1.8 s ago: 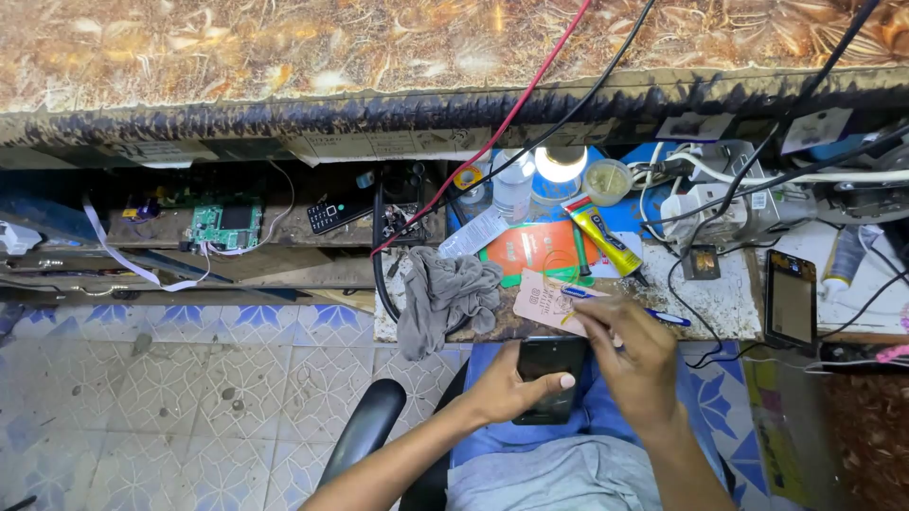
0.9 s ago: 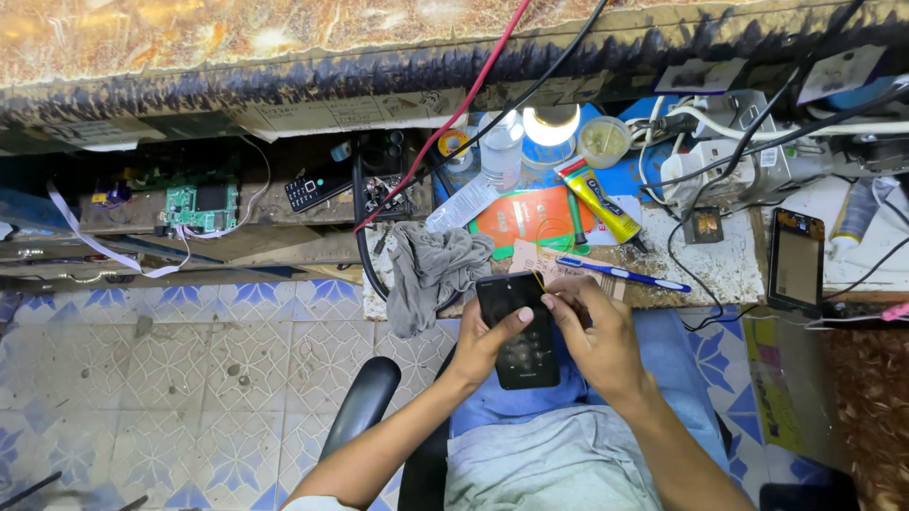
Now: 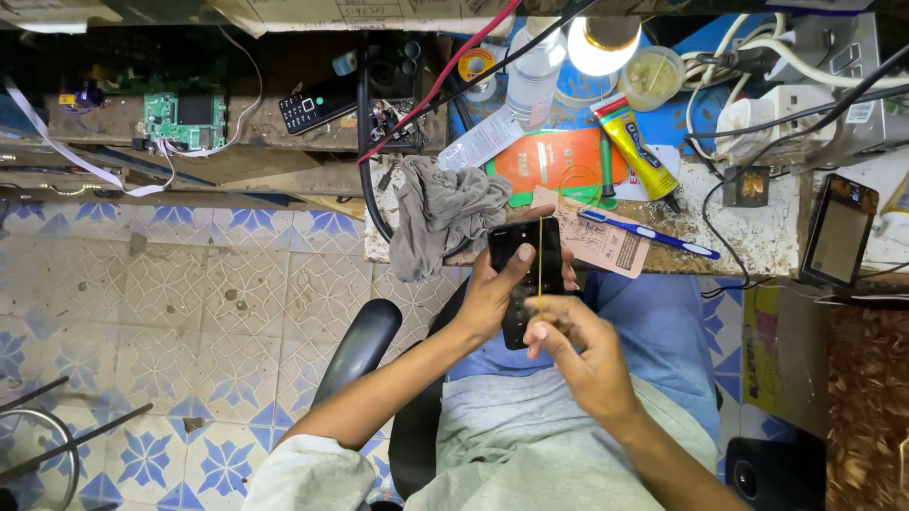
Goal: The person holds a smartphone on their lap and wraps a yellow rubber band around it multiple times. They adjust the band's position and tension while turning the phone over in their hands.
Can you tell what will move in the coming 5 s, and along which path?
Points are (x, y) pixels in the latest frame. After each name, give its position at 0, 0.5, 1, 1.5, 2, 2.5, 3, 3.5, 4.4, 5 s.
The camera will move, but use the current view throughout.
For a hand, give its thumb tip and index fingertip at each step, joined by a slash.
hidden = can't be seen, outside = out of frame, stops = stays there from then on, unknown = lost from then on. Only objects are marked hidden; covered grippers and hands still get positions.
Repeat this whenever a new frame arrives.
smartphone with iridescent back: (530, 281) (525, 282) (511, 253) (523, 267) (582, 286) (558, 348) (556, 334) (544, 269) (559, 311) (571, 350)
yellow rubber band: (540, 270) (553, 257) (604, 315) (592, 286) (640, 280) (575, 315) (569, 303) (558, 277) (566, 308) (585, 346)
left hand: (528, 250)/(547, 211) (515, 237)/(557, 216) (465, 215)/(507, 188) (479, 234)/(518, 202) (558, 275)/(562, 259) (578, 342)/(577, 326) (578, 319)/(581, 294) (538, 250)/(531, 253) (564, 289)/(562, 297) (569, 348)/(618, 309)
right hand: (537, 326)/(526, 307) (575, 298)/(562, 291) (634, 301)/(616, 280) (610, 289)/(603, 279) (651, 285)/(651, 278) (587, 313)/(577, 307) (581, 303)/(571, 290) (577, 326)/(577, 320) (593, 331)/(617, 350) (621, 327)/(648, 355)

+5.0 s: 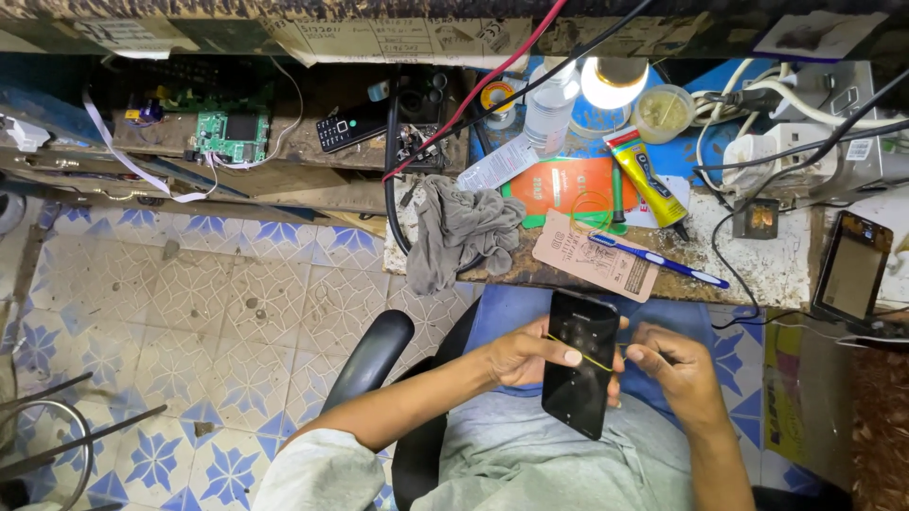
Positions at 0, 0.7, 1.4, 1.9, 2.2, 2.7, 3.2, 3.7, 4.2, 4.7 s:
smartphone with iridescent back: (579, 363) (563, 328) (569, 335) (588, 368) (611, 386) (618, 379) (572, 320) (571, 321) (567, 317) (581, 321)
yellow rubber band: (594, 362) (689, 333) (687, 350) (673, 388) (641, 400) (605, 377) (657, 336) (690, 345) (688, 365) (672, 342)
left hand: (577, 361)/(627, 327) (560, 301)/(599, 281) (582, 315)/(608, 291) (613, 372)/(616, 372) (597, 414)/(610, 391) (608, 395)/(608, 372) (581, 313)/(576, 302) (581, 311)/(578, 300) (576, 305)/(574, 290) (590, 323)/(574, 308)
right hand: (631, 346)/(657, 376) (893, 375)/(906, 321) outside/(887, 328) (766, 370)/(677, 384) (603, 393)/(583, 345) (602, 392)/(572, 376) (819, 385)/(812, 439) outside outside/(889, 363) (900, 392)/(823, 319)

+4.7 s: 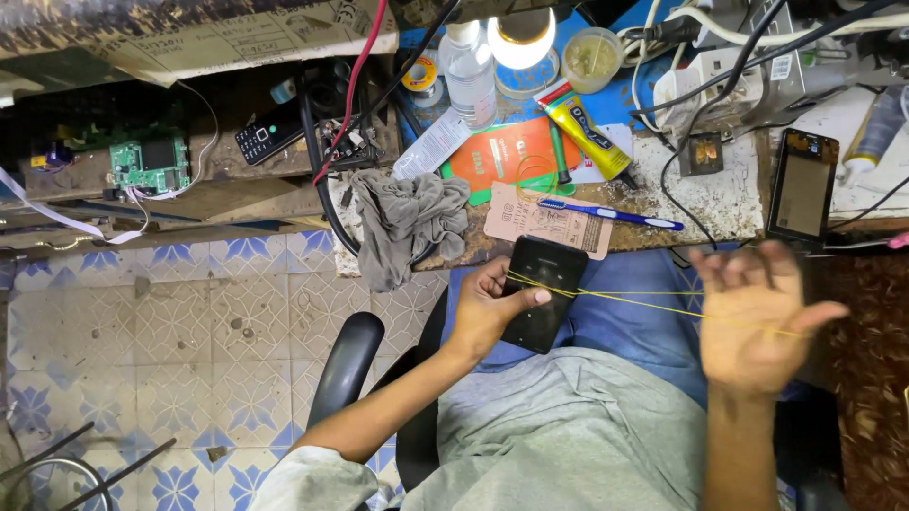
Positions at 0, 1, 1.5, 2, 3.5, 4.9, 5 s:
smartphone with iridescent back: (537, 294) (563, 313) (538, 306) (538, 301) (570, 336) (513, 312) (516, 319)
yellow rubber band: (625, 299) (543, 311) (565, 302) (586, 298) (566, 332) (527, 293) (533, 303)
left hand: (546, 294)/(529, 282) (563, 329)/(551, 311) (541, 303)/(535, 290) (539, 298)/(531, 286) (562, 350)/(557, 344) (527, 286)/(523, 340) (524, 285)/(519, 340)
right hand: (840, 313)/(765, 250) (596, 325)/(601, 356) (674, 311)/(656, 360) (719, 278)/(721, 331) (568, 349)/(552, 319) (530, 301)/(545, 236) (546, 297)/(550, 244)

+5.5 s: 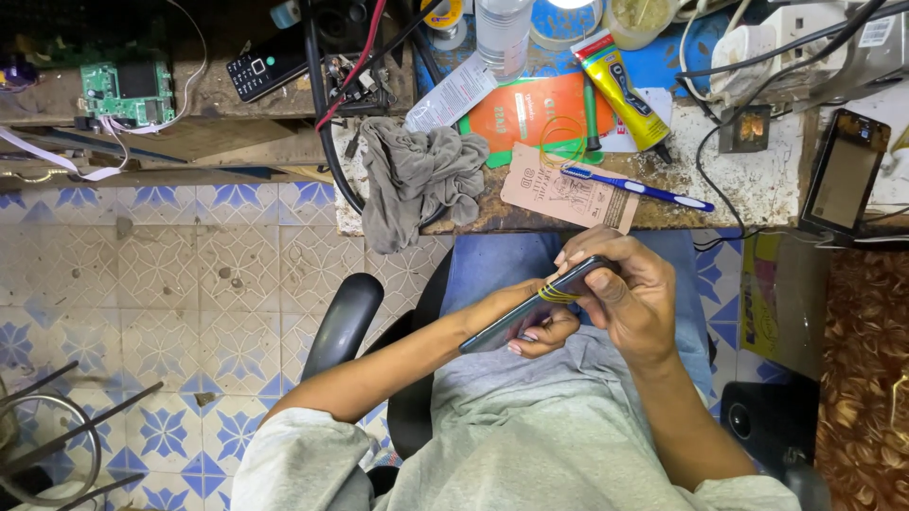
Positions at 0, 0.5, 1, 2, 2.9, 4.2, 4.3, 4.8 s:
smartphone with iridescent back: (537, 305) (562, 286) (547, 270) (548, 276) (559, 279) stops
yellow rubber band: (555, 294) (574, 275) (556, 250) hidden (584, 247) (589, 240) (589, 238) (565, 244)
left hand: (556, 260)/(539, 329) (561, 313)/(571, 316) (551, 297)/(558, 291) (554, 307)/(560, 304) (556, 296)/(585, 304) (564, 301)/(586, 316) (565, 299)/(586, 315) (567, 304)/(564, 308)
right hand: (594, 269)/(576, 262) (598, 244)/(596, 219) (559, 249)/(560, 215) (576, 236)/(557, 222) (608, 268)/(605, 225) (628, 253)/(622, 225) (626, 251)/(620, 223) (572, 244)/(577, 211)

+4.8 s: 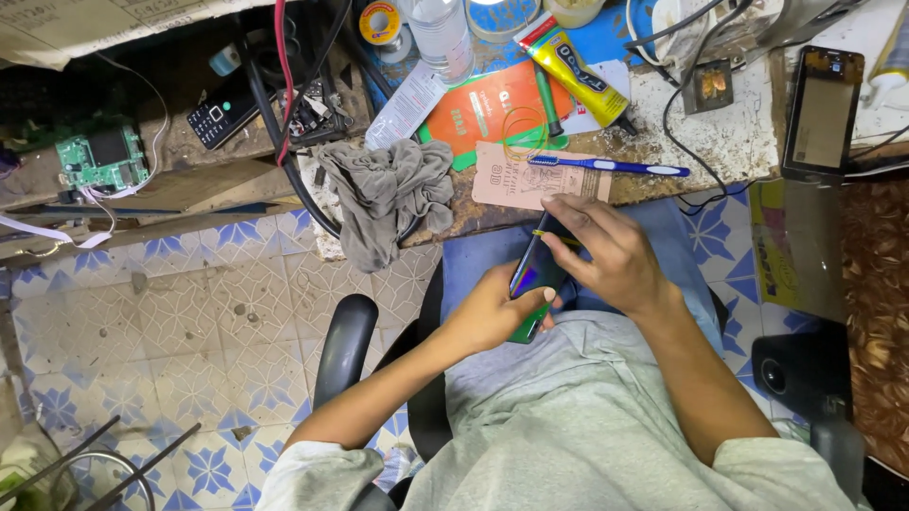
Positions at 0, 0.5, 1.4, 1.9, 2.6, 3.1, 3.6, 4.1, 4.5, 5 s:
smartphone with iridescent back: (540, 275) (538, 278) (549, 273) (551, 277) (556, 277) (560, 282) (559, 262) (555, 255) (552, 257) (549, 261)
yellow rubber band: (540, 234) (543, 234) (561, 228) (564, 240) (564, 247) (565, 244) (586, 234) (609, 233) (605, 241) (602, 248)
left hand: (554, 293)/(552, 297) (548, 298)/(547, 307) (564, 295)/(568, 299) (564, 301)/(569, 298) (564, 302)/(569, 309) (558, 309)/(556, 314) (545, 292)/(550, 282) (535, 267)/(539, 250) (537, 267)/(538, 245) (535, 271)/(534, 253)
right hand: (545, 234)/(543, 200) (547, 232)/(542, 213) (577, 233)/(571, 204) (596, 235)/(575, 213) (591, 236)/(583, 225) (555, 252)/(552, 235) (562, 248)/(569, 229) (570, 248)/(585, 228) (566, 254)/(578, 237) (560, 259)/(575, 243)

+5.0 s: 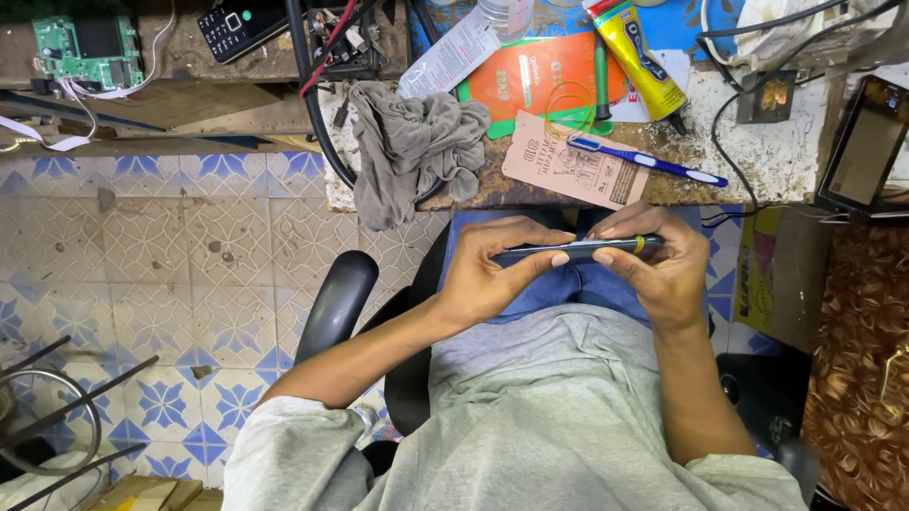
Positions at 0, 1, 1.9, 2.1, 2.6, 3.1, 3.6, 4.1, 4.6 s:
smartphone with iridescent back: (579, 250) (591, 248) (526, 213) (519, 219) (524, 236) (536, 248) (533, 249) (534, 248) (525, 232)
yellow rubber band: (639, 246) (669, 243) (561, 267) (552, 274) (544, 292) (552, 305) (539, 308) (521, 302) (507, 287)
yellow rubber band: (571, 106) (571, 106) (571, 106) (571, 106) (571, 106) (571, 106) (571, 106) (590, 133) (522, 202)
left hand: (567, 257)/(570, 239) (559, 252)/(565, 235) (518, 206)/(534, 181) (501, 200)/(542, 183) (506, 212)/(549, 201) (526, 225)/(567, 217) (496, 202)/(576, 223) (537, 211)/(568, 228) (543, 219)/(535, 186)
right hand: (589, 249)/(606, 235) (623, 247)/(639, 235) (599, 237)/(581, 224) (690, 294)/(651, 256) outside/(696, 459) (696, 442)/(653, 401) (589, 138)/(584, 128) (586, 120)/(587, 114) (544, 214)/(533, 209)

